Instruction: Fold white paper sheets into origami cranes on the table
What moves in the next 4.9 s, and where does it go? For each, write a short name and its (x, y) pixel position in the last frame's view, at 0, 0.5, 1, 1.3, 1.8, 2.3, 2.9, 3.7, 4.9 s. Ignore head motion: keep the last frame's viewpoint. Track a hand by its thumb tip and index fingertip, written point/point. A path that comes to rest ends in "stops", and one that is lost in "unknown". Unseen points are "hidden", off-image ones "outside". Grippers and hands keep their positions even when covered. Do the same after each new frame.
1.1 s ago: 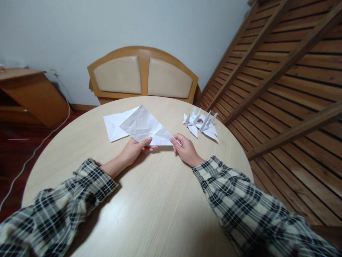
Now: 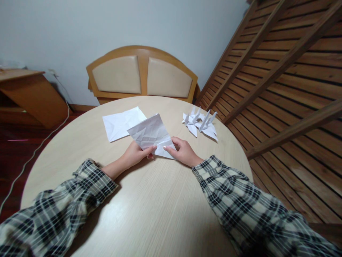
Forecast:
partly folded white origami paper: (153, 136) (155, 138) (155, 135) (159, 133) (157, 129) (156, 128) (155, 129) (157, 130) (165, 137)
left hand: (156, 148)/(152, 152) (158, 150)/(155, 150) (159, 150)/(160, 145) (157, 146)/(149, 159) (153, 140)/(146, 153) (155, 141)/(147, 153) (155, 141)/(147, 154) (154, 140)/(150, 133) (155, 138)/(162, 124)
right hand: (164, 147)/(164, 146) (167, 142)/(171, 149) (169, 139)/(173, 147) (171, 137)/(176, 146) (172, 136)/(173, 141) (172, 136)/(175, 142) (173, 136)/(173, 143) (172, 137)/(172, 141) (176, 136)/(168, 136)

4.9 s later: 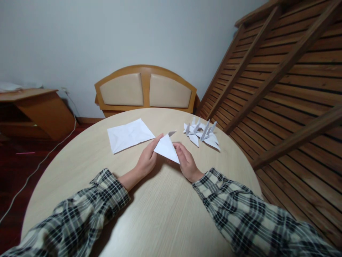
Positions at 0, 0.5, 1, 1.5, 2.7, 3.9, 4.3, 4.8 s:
partly folded white origami paper: (167, 148) (156, 139) (161, 146) (162, 147) (160, 144) (160, 141) stops
left hand: (156, 149)/(163, 136) (152, 140)/(156, 138) (155, 146)/(159, 141) (155, 146)/(160, 141) (157, 156)/(162, 146) (161, 149)/(164, 146) stops
right hand: (177, 147)/(169, 146) (178, 150)/(173, 142) (180, 153)/(170, 147) (177, 155)/(170, 151) (178, 153)/(175, 150) (178, 147)/(177, 151) (177, 148)/(178, 151) (176, 149)/(177, 148)

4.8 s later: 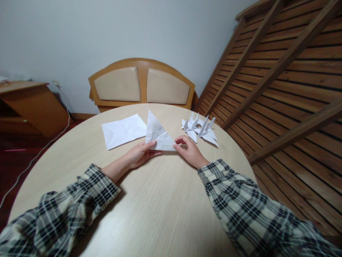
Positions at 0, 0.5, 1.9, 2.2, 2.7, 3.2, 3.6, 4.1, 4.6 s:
partly folded white origami paper: (157, 136) (159, 137) (162, 140) (164, 142) (165, 139) (165, 139) (167, 138) stops
left hand: (157, 142)/(161, 141) (159, 143)/(163, 143) (164, 149)/(165, 152) (166, 152)/(165, 159) (167, 155)/(165, 164) (167, 155)/(165, 165) (166, 153)/(164, 162) (165, 150)/(162, 158) (164, 149)/(162, 158)
right hand: (174, 145)/(175, 143) (172, 146)/(176, 152) (171, 146)/(172, 152) (164, 152)/(162, 154) (165, 148)/(167, 155) (167, 147)/(171, 157) (171, 143)/(172, 157) (177, 138)/(176, 154) (181, 135)/(178, 152)

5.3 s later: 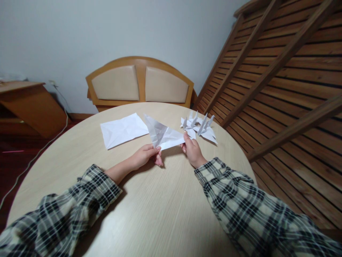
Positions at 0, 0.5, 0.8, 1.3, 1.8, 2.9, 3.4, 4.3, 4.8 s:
partly folded white origami paper: (164, 135) (164, 135) (164, 133) (169, 137) (169, 137) (171, 139) (170, 139) (165, 132) (165, 132)
left hand: (163, 148)/(161, 156) (164, 148)/(161, 156) (165, 147)/(160, 158) (167, 151)/(161, 163) (169, 152)/(161, 167) (171, 154)/(162, 169) (172, 154)/(163, 167) (168, 146)/(162, 158) (168, 146)/(162, 156)
right hand: (185, 131)/(182, 148) (188, 129)/(184, 145) (181, 133)/(179, 149) (164, 147)/(161, 147) (164, 145)/(163, 141) (174, 136)/(174, 133) (175, 134)/(173, 133) (168, 141)/(166, 149) (175, 136)/(172, 140)

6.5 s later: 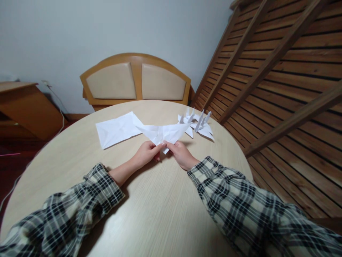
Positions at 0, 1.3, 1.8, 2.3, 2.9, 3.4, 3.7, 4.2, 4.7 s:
partly folded white origami paper: (163, 135) (162, 137) (164, 135) (164, 133) (159, 126) (162, 130) (164, 131) (157, 139) (159, 142)
left hand: (166, 144)/(161, 155) (140, 125)/(140, 136) (147, 129)/(148, 146) (165, 148)/(165, 152) (159, 140)/(157, 141) (160, 143)/(156, 141) (155, 137)/(153, 136) stops
right hand: (163, 141)/(161, 146) (161, 144)/(163, 152) (163, 141)/(164, 149) (161, 143)/(162, 150) (163, 142)/(160, 138) (166, 138)/(166, 143) (161, 145)/(163, 153) (168, 138)/(161, 144) (166, 140)/(164, 144)

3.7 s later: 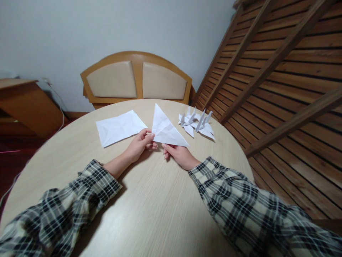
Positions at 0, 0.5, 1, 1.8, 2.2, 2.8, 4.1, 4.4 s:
partly folded white origami paper: (165, 129) (157, 137) (160, 141) (162, 146) (162, 149) (161, 149) (164, 137) (162, 139)
left hand: (156, 135)/(154, 134) (155, 135)/(155, 134) (156, 136)/(156, 135) (155, 134)/(156, 135) (157, 136)/(155, 138) (153, 130)/(155, 137) (158, 143)/(162, 128) (157, 139)/(162, 130)
right hand: (161, 144)/(163, 152) (169, 136)/(161, 143) (167, 139)/(164, 143) (165, 143)/(162, 138) (162, 150)/(159, 142) (163, 151)/(159, 144) (166, 146)/(165, 127) (168, 148)/(164, 127)

